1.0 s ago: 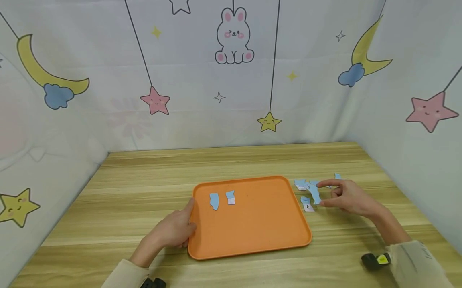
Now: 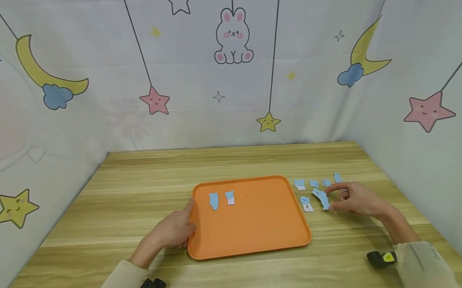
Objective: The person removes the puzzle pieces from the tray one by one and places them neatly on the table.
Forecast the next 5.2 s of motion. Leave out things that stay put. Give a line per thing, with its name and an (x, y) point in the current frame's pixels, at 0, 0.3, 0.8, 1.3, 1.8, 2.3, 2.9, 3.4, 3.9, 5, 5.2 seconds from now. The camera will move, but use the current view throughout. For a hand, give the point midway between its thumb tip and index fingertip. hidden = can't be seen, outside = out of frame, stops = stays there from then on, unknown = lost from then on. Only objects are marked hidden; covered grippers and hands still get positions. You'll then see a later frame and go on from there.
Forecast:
right hand: (322, 199) (321, 201) (322, 200) (313, 190) (300, 184) (287, 181) (272, 183) (263, 183) (253, 185) (237, 190) (234, 191)

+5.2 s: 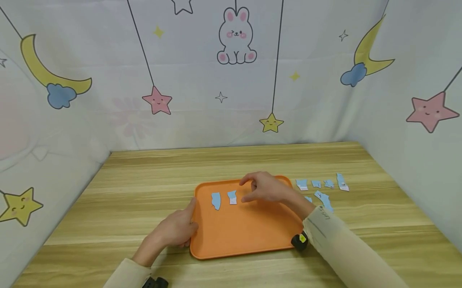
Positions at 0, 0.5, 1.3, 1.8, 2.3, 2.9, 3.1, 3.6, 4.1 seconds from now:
short blue and white puzzle piece: (232, 198) (232, 198) (232, 198) (233, 198) (234, 198) (239, 194) (241, 194) (248, 192) (257, 194)
right hand: (237, 192) (233, 194) (230, 196) (230, 197) (232, 196) (238, 193) (240, 192) (246, 191) (256, 194)

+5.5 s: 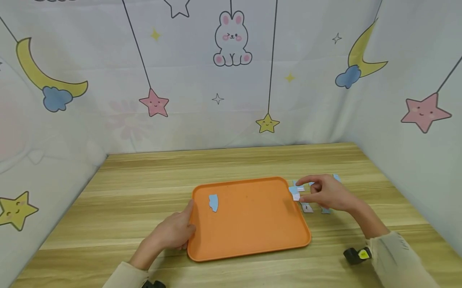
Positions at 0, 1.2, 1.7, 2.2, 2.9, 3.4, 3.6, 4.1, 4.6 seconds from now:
short blue and white puzzle piece: (295, 193) (315, 191) (326, 191) (333, 195) (334, 199) stops
right hand: (293, 192) (315, 191) (324, 191) (330, 195) (331, 197) (331, 196) (330, 191) (315, 182) (293, 178)

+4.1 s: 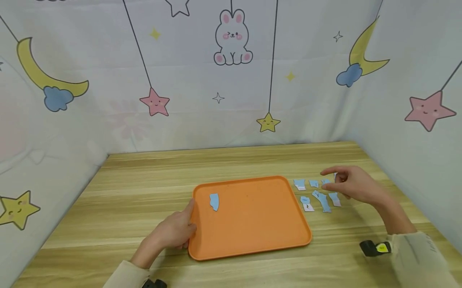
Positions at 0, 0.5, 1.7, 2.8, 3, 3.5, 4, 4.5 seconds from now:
right hand: (317, 181) (295, 177) (248, 183) (225, 189) (222, 192) (216, 198) (213, 201) (212, 202)

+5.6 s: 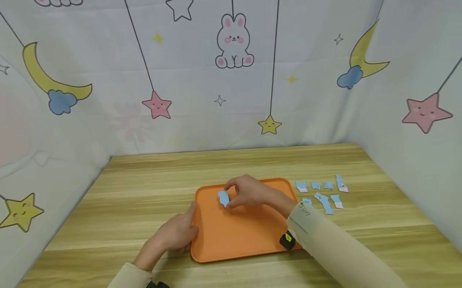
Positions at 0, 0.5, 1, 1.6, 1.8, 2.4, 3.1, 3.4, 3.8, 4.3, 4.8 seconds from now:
tapered light blue puzzle piece: (224, 198) (235, 198) (247, 199) (263, 200) (269, 199) (287, 196) (313, 191) (325, 192) (340, 193) (350, 198) (351, 201)
right hand: (222, 199) (233, 198) (245, 199) (260, 200) (266, 200) (284, 197) (310, 192) (322, 192) (336, 193) (346, 198) (346, 200)

